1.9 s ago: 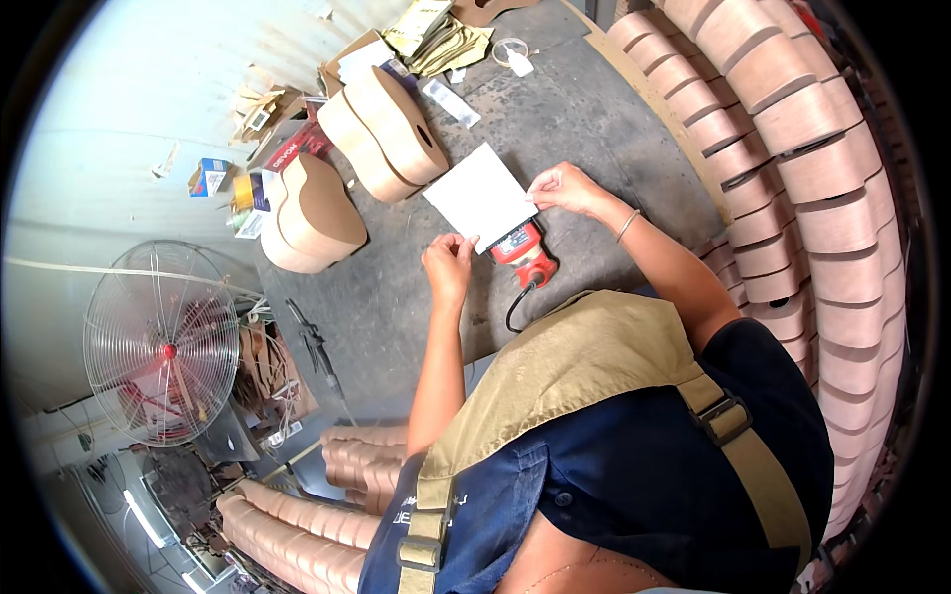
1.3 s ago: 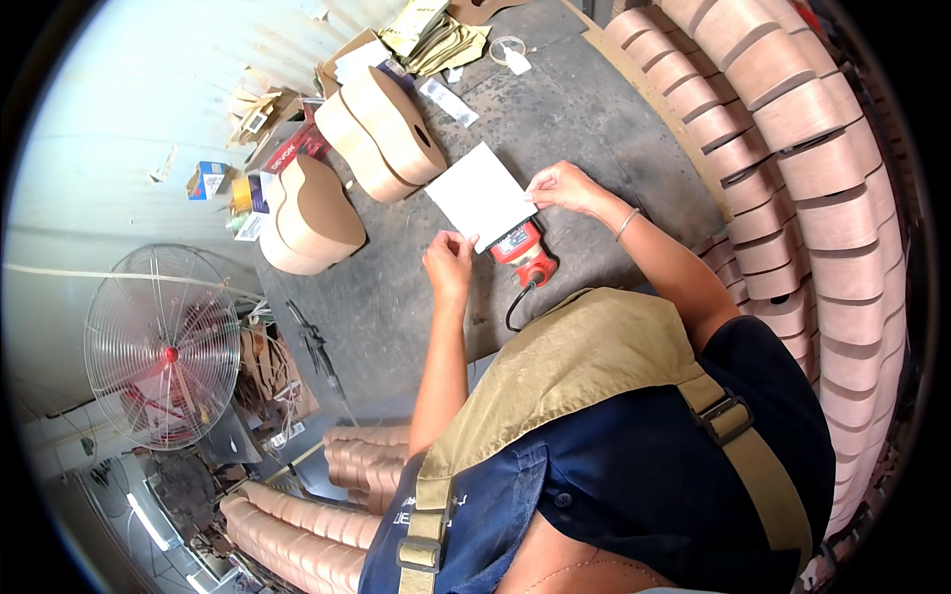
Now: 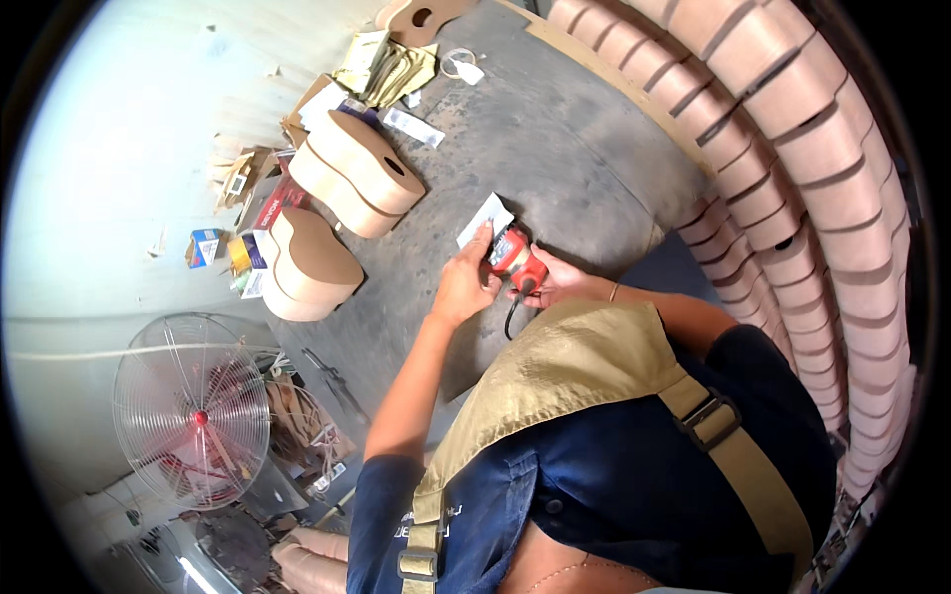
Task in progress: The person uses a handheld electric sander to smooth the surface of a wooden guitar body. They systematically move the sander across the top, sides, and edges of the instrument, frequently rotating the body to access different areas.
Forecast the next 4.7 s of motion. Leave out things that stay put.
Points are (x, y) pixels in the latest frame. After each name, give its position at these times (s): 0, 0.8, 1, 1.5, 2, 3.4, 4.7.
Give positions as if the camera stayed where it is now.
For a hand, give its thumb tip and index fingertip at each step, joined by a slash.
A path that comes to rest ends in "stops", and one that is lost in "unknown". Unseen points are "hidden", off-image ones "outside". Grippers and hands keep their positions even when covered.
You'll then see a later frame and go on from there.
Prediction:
red and black electric sander: (513, 257) (517, 267) (522, 268) (519, 273) (520, 275) (523, 270) (558, 226)
white sandpaper sheet: (484, 221) (498, 236) (500, 246) (499, 251) (495, 256) (502, 244) (545, 245)
left hand: (493, 269)/(482, 217) (492, 254)/(496, 251) (489, 258)/(489, 249) (490, 265)/(490, 256) (486, 273)/(490, 254) (490, 279)/(485, 251) (387, 211)/(337, 218)
right hand: (532, 241)/(511, 272) (510, 233)/(484, 211) (515, 239)/(502, 236) (501, 242)/(505, 236) (503, 245)/(503, 239) (533, 238)/(500, 235) (558, 227)/(555, 180)

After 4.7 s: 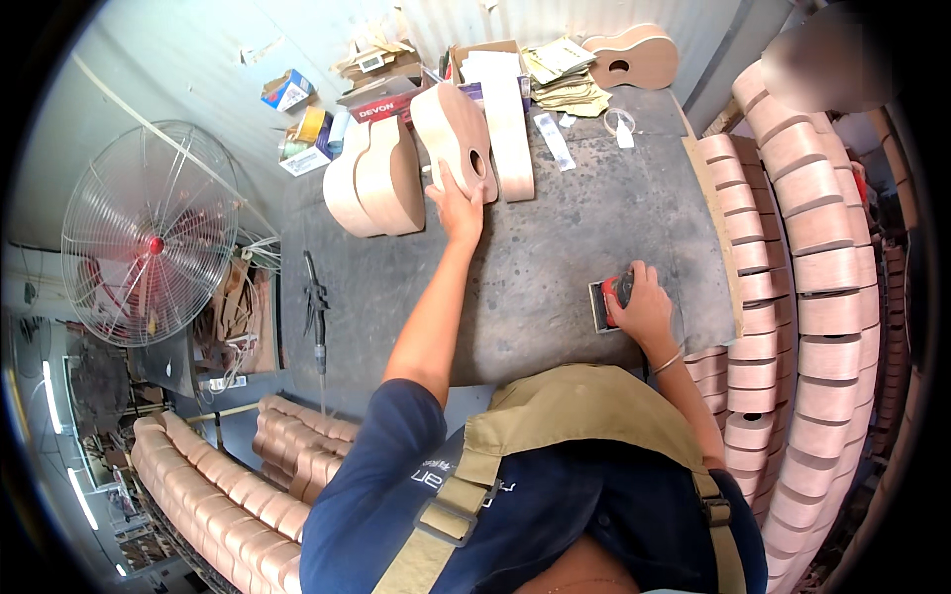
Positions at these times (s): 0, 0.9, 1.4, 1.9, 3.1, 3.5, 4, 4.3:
red and black electric sander: (615, 298) (646, 298) (674, 312) (635, 306) (607, 305) stops
white sandpaper sheet: (593, 306) (613, 304) (629, 303) (597, 305) (569, 298) (576, 287) (577, 304) (565, 303)
wooden guitar body: (455, 141) (526, 306) (574, 307) (561, 306) (539, 303) (538, 297) (532, 303) (527, 300)
left hand: (483, 189)/(435, 161) (502, 302)/(477, 239) (561, 305)/(566, 242) (564, 308)/(549, 251) (553, 297)/(532, 249) (542, 303)/(511, 251) (530, 312)/(493, 260) (536, 316)/(511, 263)
right hand: (612, 299)/(634, 262) (652, 298)/(674, 272) (680, 321)/(697, 278) (644, 336)/(640, 297) (610, 344)/(612, 312) (618, 327)/(627, 294) (620, 322)/(628, 285) (625, 314)/(625, 265)

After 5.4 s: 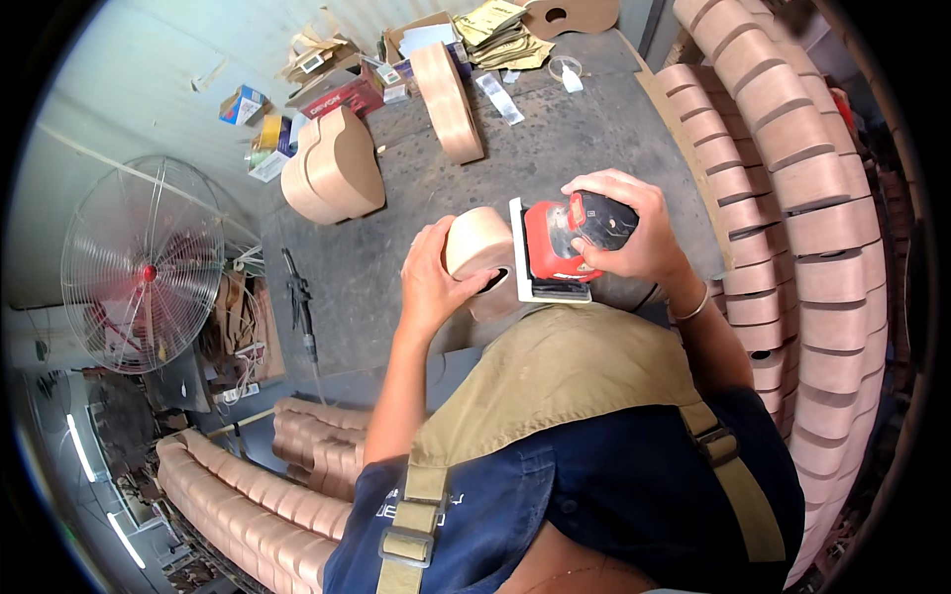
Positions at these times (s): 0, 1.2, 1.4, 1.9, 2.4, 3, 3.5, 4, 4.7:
red and black electric sander: (568, 238) (515, 254) (536, 251) (499, 257) (509, 262) (500, 260) (515, 249) (522, 240) (510, 246)
white sandpaper sheet: (520, 249) (476, 253) (497, 251) (452, 267) (479, 268) (463, 269) (487, 255) (493, 243) (482, 250)
wooden guitar body: (484, 260) (464, 258) (464, 264) (436, 272) (447, 280) (436, 274) (452, 278) (452, 278) (444, 279)
left hand: (491, 272)/(455, 221) (487, 259)/(448, 216) (472, 275)/(424, 231) (464, 286)/(421, 240) (459, 284)/(400, 247) (459, 284)/(400, 248) (451, 284)/(391, 250) (443, 282)/(386, 253) (432, 287)/(379, 261)
right hand: (582, 242)/(571, 193) (538, 285)/(518, 248) (552, 269)/(542, 226) (520, 267)/(501, 220) (524, 279)/(501, 236) (521, 274)/(500, 231) (529, 269)/(506, 232) (532, 262)/(514, 226) (525, 268)/(505, 231)

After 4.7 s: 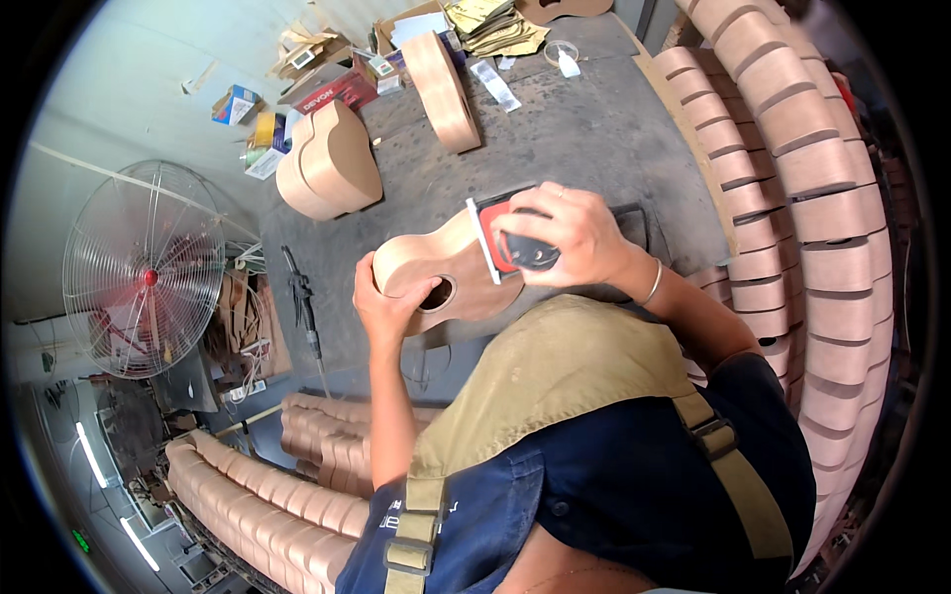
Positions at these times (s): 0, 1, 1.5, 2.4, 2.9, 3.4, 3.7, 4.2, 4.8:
red and black electric sander: (511, 236) (561, 249) (543, 219) (496, 222) (537, 208) (492, 230) (538, 219) (464, 251) (427, 267)
white sandpaper sheet: (483, 241) (514, 253) (503, 221) (459, 231) (495, 214) (455, 241) (498, 224) (427, 259) (393, 282)
wooden guitar body: (446, 270) (437, 301) (476, 244) (461, 254) (461, 246) (458, 257) (440, 265) (423, 275) (408, 272)
left hand: (434, 278)/(379, 253) (466, 302)/(438, 250) (488, 244)/(453, 196) (478, 244)/(438, 197) (462, 259)/(422, 214) (472, 262)/(427, 204) (424, 308)/(383, 257) (430, 281)/(381, 246) (428, 276)/(381, 244)
right hand: (527, 258)/(505, 222) (573, 255)/(570, 213) (569, 253)/(541, 218) (525, 258)/(487, 226) (556, 223)/(531, 185) (529, 278)/(483, 244) (557, 231)/(531, 193) (491, 274)/(455, 242) (466, 310)/(422, 282)

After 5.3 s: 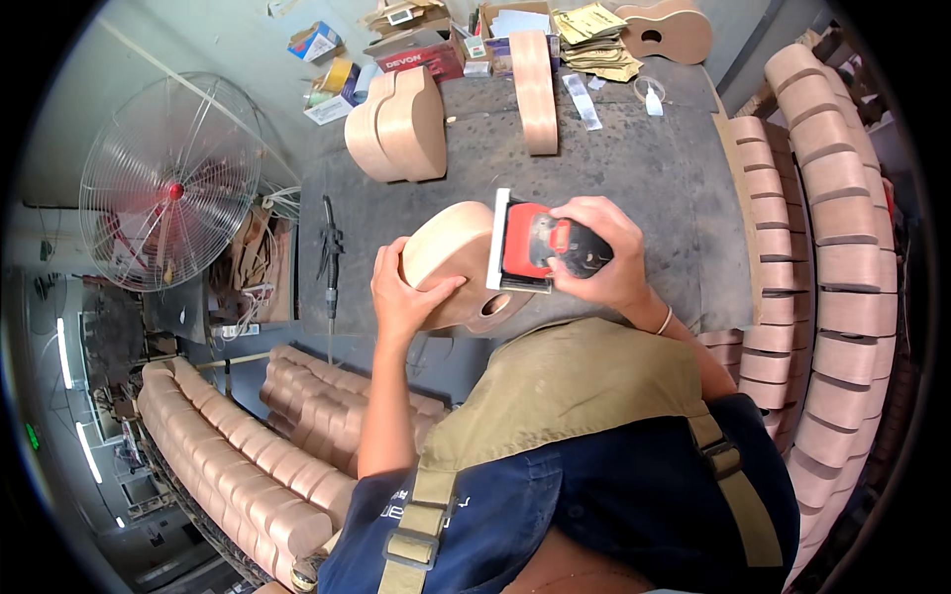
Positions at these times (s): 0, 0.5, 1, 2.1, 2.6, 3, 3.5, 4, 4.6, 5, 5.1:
red and black electric sander: (544, 244) (518, 242) (520, 269) (536, 246) (578, 258) (566, 249) (554, 251) (562, 262) (584, 259) stops
white sandpaper sheet: (498, 239) (476, 240) (479, 274) (505, 249) (541, 257) (528, 257) (519, 258) (541, 264) (551, 257) stops
wooden guitar body: (461, 267) (447, 272) (419, 308) (483, 291) (480, 272) (471, 276) stops
left hand: (462, 279)/(414, 242) (444, 285)/(394, 255) (411, 309)/(359, 278) (509, 257)/(459, 210) (490, 277)/(432, 235) (484, 284)/(427, 243) (487, 278)/(429, 239) (475, 276)/(420, 241) (445, 286)/(399, 259) stops
right hand: (556, 263)/(555, 219) (532, 260)/(525, 217) (534, 279)/(523, 242) (549, 289)/(538, 244) (585, 268)/(587, 225) (577, 258)/(570, 214) (565, 264)/(560, 218) (569, 275)/(563, 237) (595, 260)/(598, 228) stops

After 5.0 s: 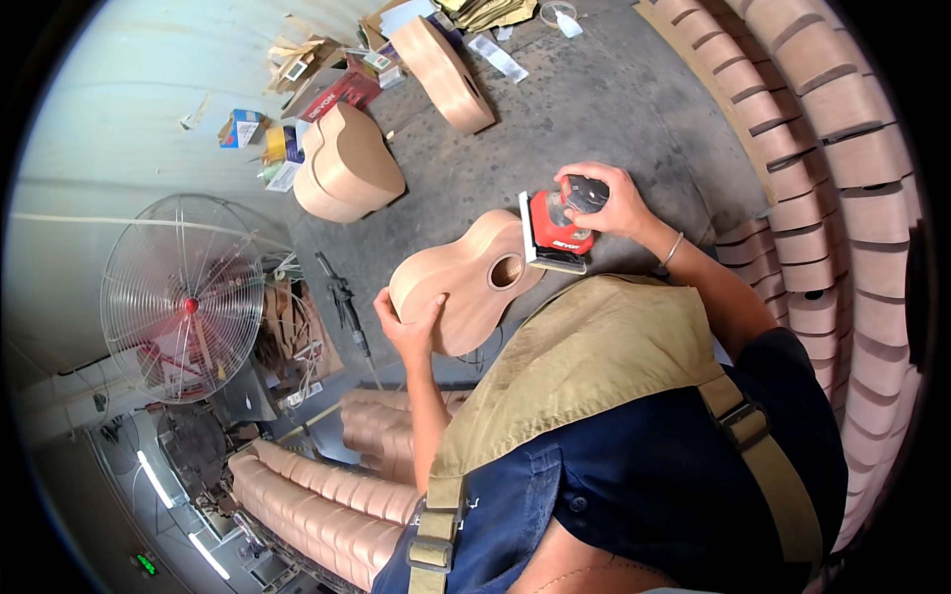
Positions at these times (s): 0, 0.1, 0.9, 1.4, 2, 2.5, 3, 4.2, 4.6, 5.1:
red and black electric sander: (562, 220) (556, 216) (564, 224) (528, 224) (514, 214) (583, 203) (586, 146) (621, 166) (634, 174) (549, 156)
white sandpaper sheet: (526, 230) (522, 228) (533, 233) (505, 229) (481, 226) (558, 211) (576, 179) (617, 194) (627, 201) (548, 183)
wooden guitar body: (464, 279) (463, 279) (465, 280) (462, 272) (462, 268) (468, 269) (590, 215) (579, 209) (579, 207) (586, 200)
left hand: (441, 296)/(393, 287) (442, 294)/(394, 284) (437, 289)/(393, 281) (454, 258)/(398, 248) (464, 252)/(401, 238) (439, 269)/(397, 263) (547, 225)/(544, 235) (542, 232)/(539, 238) (539, 233)/(537, 238) (528, 229)/(545, 230)
right hand: (570, 213)/(561, 182) (567, 212)/(554, 180) (574, 224)/(566, 189) (546, 232)/(521, 199) (533, 222)/(506, 184) (583, 206)/(570, 173) (583, 141)/(574, 97) (614, 160)/(611, 123) (632, 169)/(625, 129) (542, 149)/(537, 111)

